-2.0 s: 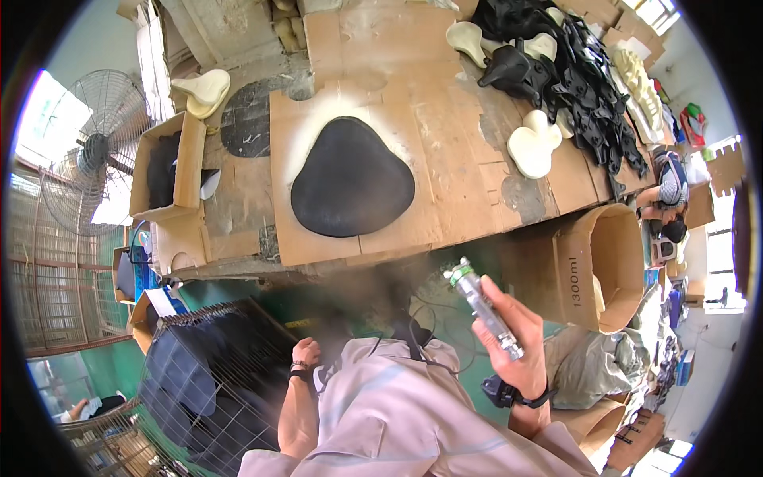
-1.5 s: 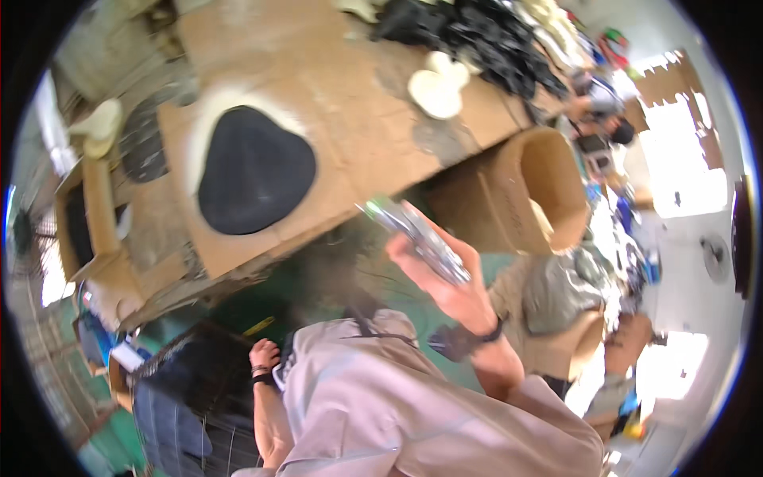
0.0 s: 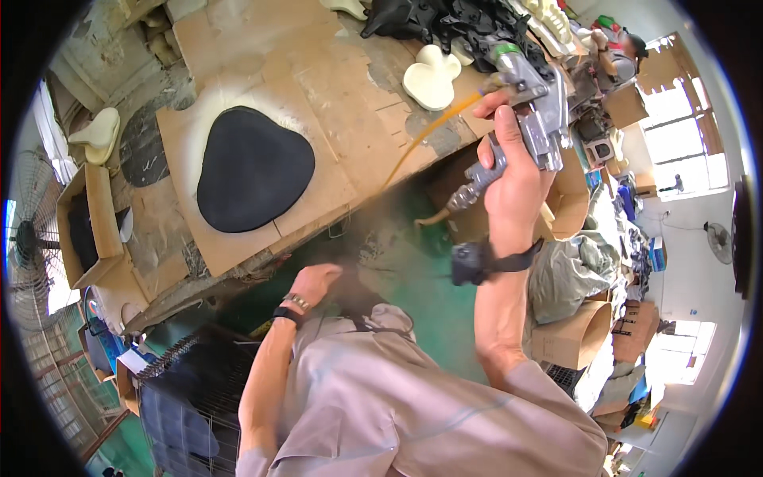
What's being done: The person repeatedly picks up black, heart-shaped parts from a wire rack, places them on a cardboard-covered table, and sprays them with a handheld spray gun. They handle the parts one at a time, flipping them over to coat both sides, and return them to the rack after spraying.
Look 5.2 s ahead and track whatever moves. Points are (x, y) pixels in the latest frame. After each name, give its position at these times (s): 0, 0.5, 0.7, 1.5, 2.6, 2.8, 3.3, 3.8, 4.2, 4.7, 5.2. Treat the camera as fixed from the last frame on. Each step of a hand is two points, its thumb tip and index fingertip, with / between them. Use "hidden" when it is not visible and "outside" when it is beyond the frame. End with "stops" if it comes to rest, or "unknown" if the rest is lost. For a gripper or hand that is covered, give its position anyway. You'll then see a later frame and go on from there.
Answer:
metal spray gun: (528, 110) (487, 117) (502, 62) (524, 75) (417, 291) (417, 284) (435, 279) (416, 301) (454, 281) (451, 258) (423, 242)
black saddle cover: (252, 171) (252, 171) (252, 171) (252, 171) (252, 171) (252, 171) (252, 171) (252, 171) (252, 171) (249, 170) (142, 163)
left hand: (336, 279)/(336, 265) (328, 275)/(318, 245) (397, 262)/(389, 215) (317, 251)/(313, 228) (265, 335)/(265, 333) (268, 338)/(269, 334) (273, 337)/(274, 334) (236, 256)/(231, 252) (231, 228)/(220, 225) (221, 216)/(218, 217) (121, 215)/(121, 201)
right hand: (505, 104)/(500, 93) (464, 119)/(455, 113) (476, 56)/(465, 50) (495, 80)/(486, 77) (418, 305)/(406, 257) (424, 305)/(406, 257) (442, 298)/(428, 249) (427, 311)/(407, 266) (461, 301)/(448, 248) (452, 275)/(445, 226) (424, 262)/(413, 216)

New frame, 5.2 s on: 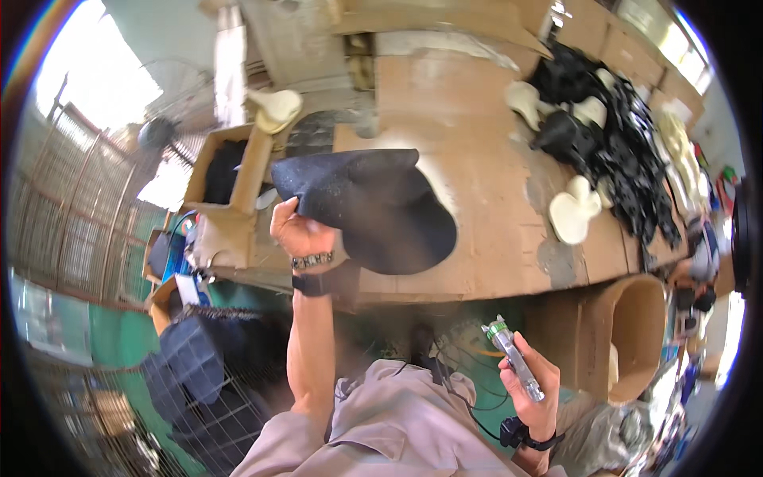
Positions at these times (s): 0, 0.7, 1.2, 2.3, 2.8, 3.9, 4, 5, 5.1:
metal spray gun: (514, 359) (406, 349) (314, 365) (487, 401) (492, 393) (494, 343) (472, 299) (426, 262) (428, 262)
black saddle cover: (352, 188) (157, 361) (124, 357) (160, 381) (160, 381) (160, 381) (160, 381) hidden hidden
left hand: (292, 201)/(299, 191) (168, 362)/(165, 342) (119, 388)/(118, 380) (320, 370)/(319, 363) (321, 385)/(324, 384) (370, 266)/(374, 257) (371, 253)/(373, 243) (391, 209)/(391, 198) (392, 211)/(392, 201)
right hand: (505, 373)/(518, 337) (406, 362)/(396, 333) (316, 379)/(307, 351) (481, 413)/(491, 377) (490, 406)/(499, 368) (489, 354)/(498, 318) (469, 308)/(472, 280) (437, 274)/(433, 252) (438, 273)/(433, 251)

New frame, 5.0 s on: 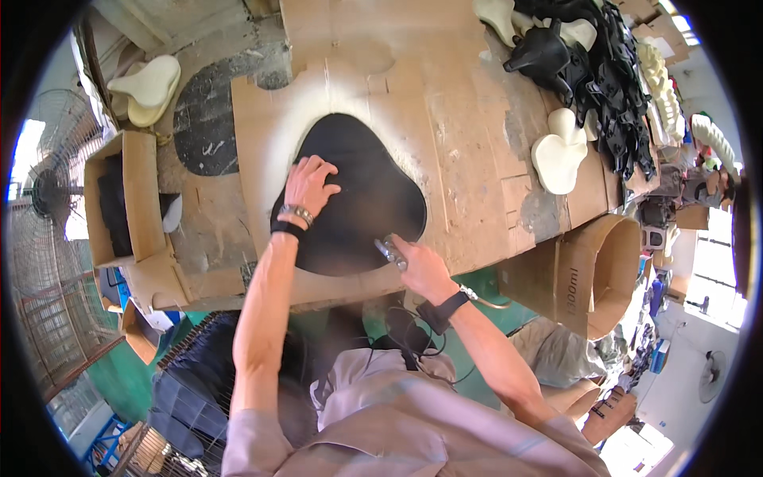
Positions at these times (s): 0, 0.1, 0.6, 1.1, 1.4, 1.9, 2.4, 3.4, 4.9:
metal spray gun: (392, 253) (394, 253) (388, 255) (389, 255) (389, 253) (385, 253) (385, 253) (384, 247) (481, 459)
left hand: (331, 184)/(327, 171) (333, 185)/(330, 174) (331, 187)/(327, 181) (339, 186)/(335, 180) (340, 182)/(338, 173) (346, 182)/(350, 169) (335, 162)/(342, 157) (330, 258)/(335, 250) (298, 343)/(299, 335)
right hand: (409, 268)/(398, 237) (410, 266)/(399, 235) (405, 266)/(398, 237) (405, 266)/(397, 238) (405, 265)/(396, 237) (404, 266)/(395, 240) (403, 266)/(396, 238) (401, 261)/(394, 238) (487, 461)/(489, 446)

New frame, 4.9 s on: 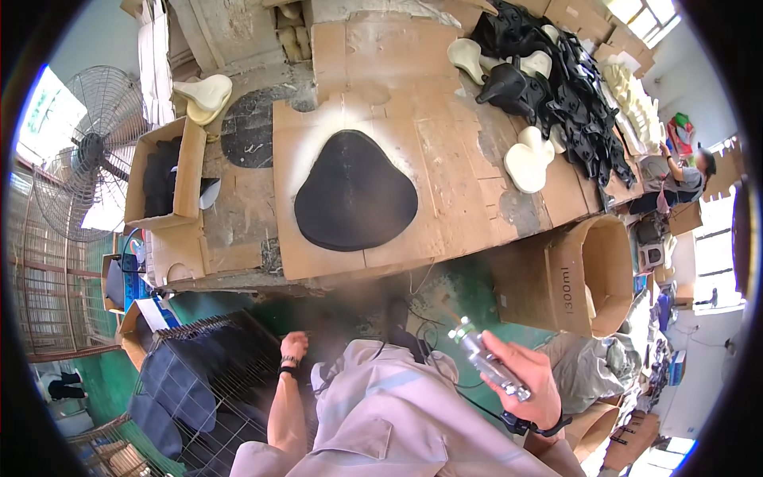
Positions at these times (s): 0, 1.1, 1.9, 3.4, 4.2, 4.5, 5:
metal spray gun: (490, 361) (487, 306) (525, 293) (516, 340) (521, 342) (518, 332) (476, 321)
black saddle cover: (354, 196) (354, 196) (354, 196) (354, 196) (357, 195) (351, 189) (229, 248)
left hand: (302, 342)/(303, 334) (306, 343)/(308, 335) (296, 357)/(298, 352) (322, 297)/(323, 286) (321, 229)/(316, 227) (324, 188)/(322, 191) (193, 309)/(193, 297)
right hand: (500, 376)/(493, 329) (501, 327)/(488, 274) (534, 317)/(531, 262) (523, 357)/(517, 313) (528, 358)/(525, 316) (522, 347)/(524, 305) (477, 335)/(466, 300)

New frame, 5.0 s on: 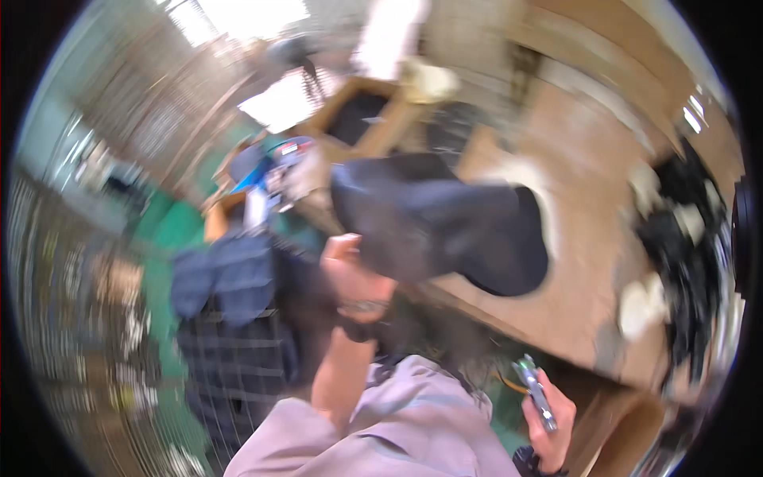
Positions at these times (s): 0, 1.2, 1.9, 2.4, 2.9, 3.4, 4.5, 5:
metal spray gun: (535, 394) (441, 348) (544, 424) (539, 417) (533, 408) (564, 392) (551, 424) (544, 448)
black saddle cover: (417, 217) (196, 345) stops
left hand: (349, 236)/(358, 229) (222, 363)/(220, 364) (362, 343)/(364, 337) (356, 354)/(357, 353) (363, 344)/(366, 339) (364, 351)/(365, 346) (370, 330)/(372, 327) (447, 254)/(444, 247)
right hand: (527, 406)/(541, 374) (443, 366)/(438, 339) (536, 438)/(560, 402) (536, 429)/(556, 395) (533, 431)/(548, 383) (556, 416)/(582, 368) (541, 441)/(567, 406) (538, 459)/(564, 427)

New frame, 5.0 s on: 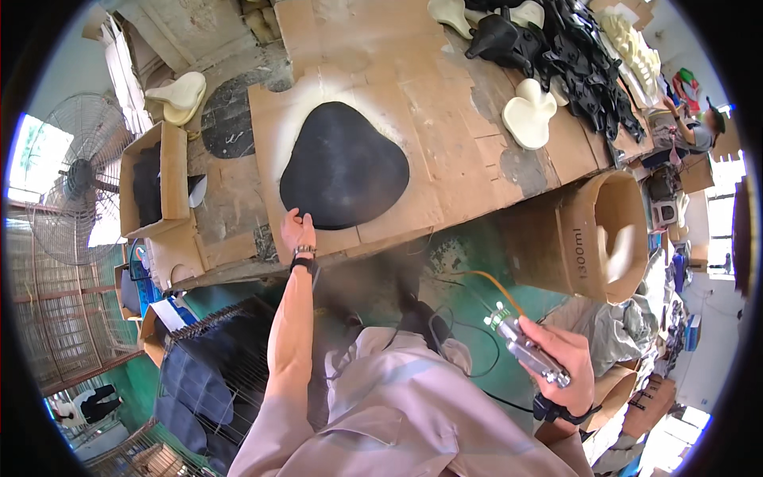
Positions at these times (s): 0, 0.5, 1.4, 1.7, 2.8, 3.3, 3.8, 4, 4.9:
metal spray gun: (526, 347) (532, 309) (475, 305) (418, 359) (417, 375) (544, 300) (501, 257) (516, 226) (520, 292)
black saddle cover: (343, 169) (338, 167) (254, 402) outside outside hidden hidden hidden hidden
left hand: (305, 218)/(297, 215) (297, 192)/(296, 191) (254, 447)/(233, 427) outside (296, 416)/(286, 409) (342, 370)/(338, 364) (330, 359)/(329, 354) (306, 327)/(305, 321) (303, 327)/(301, 325)
right hand: (531, 358)/(529, 314) (527, 324)/(534, 284) (483, 312)/(459, 291) (430, 360)/(394, 352) (433, 382)/(398, 367) (538, 315)/(544, 274) (508, 277)/(495, 226) (510, 247)/(509, 197) (521, 311)/(522, 263)

